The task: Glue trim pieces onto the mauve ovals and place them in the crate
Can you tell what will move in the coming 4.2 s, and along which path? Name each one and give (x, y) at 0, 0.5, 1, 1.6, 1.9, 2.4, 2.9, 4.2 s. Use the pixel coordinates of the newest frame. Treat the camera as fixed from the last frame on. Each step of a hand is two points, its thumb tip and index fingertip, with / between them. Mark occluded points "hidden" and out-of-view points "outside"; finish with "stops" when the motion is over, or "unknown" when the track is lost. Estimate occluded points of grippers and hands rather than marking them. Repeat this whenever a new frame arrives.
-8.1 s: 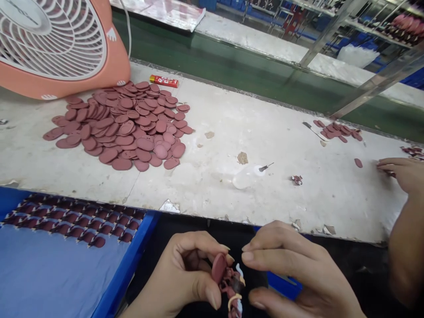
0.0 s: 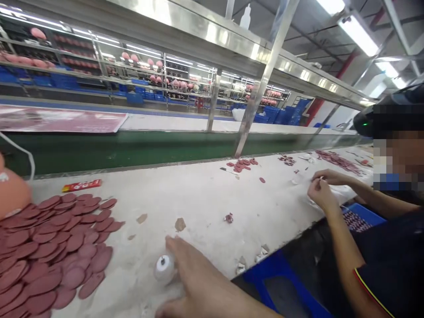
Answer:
small figurine trim piece: (229, 218) (214, 254) outside outside outside outside outside hidden
right hand: (169, 301)/(169, 244) (228, 215)/(228, 215) outside outside outside outside outside (207, 253)/(210, 268)

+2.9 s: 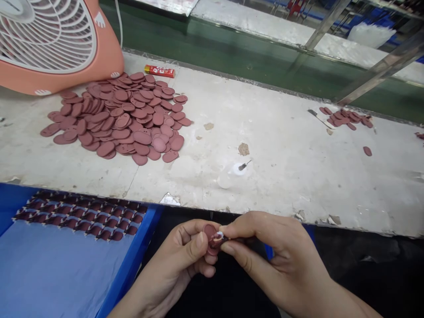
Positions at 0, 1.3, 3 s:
mauve oval base: (211, 238) (212, 274) (201, 262)
small figurine trim piece: (218, 238) hidden (219, 274)
left hand: (212, 231)/(221, 236) (218, 284)/(220, 258) (215, 294)/(209, 246)
right hand: (226, 244)/(220, 242) (311, 182)/(323, 200) unknown

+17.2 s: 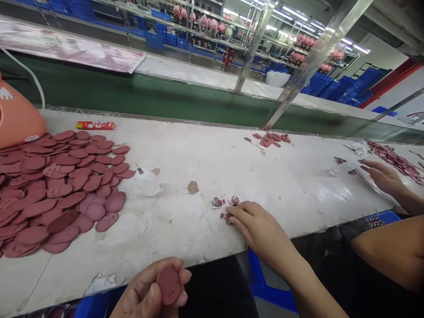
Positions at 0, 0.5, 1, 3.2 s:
mauve oval base: hidden (165, 286) outside hidden
small figurine trim piece: (227, 216) (232, 240) (200, 305) hidden
right hand: (234, 219)/(226, 211) (236, 242)/(229, 236) (201, 317)/(197, 301) unknown

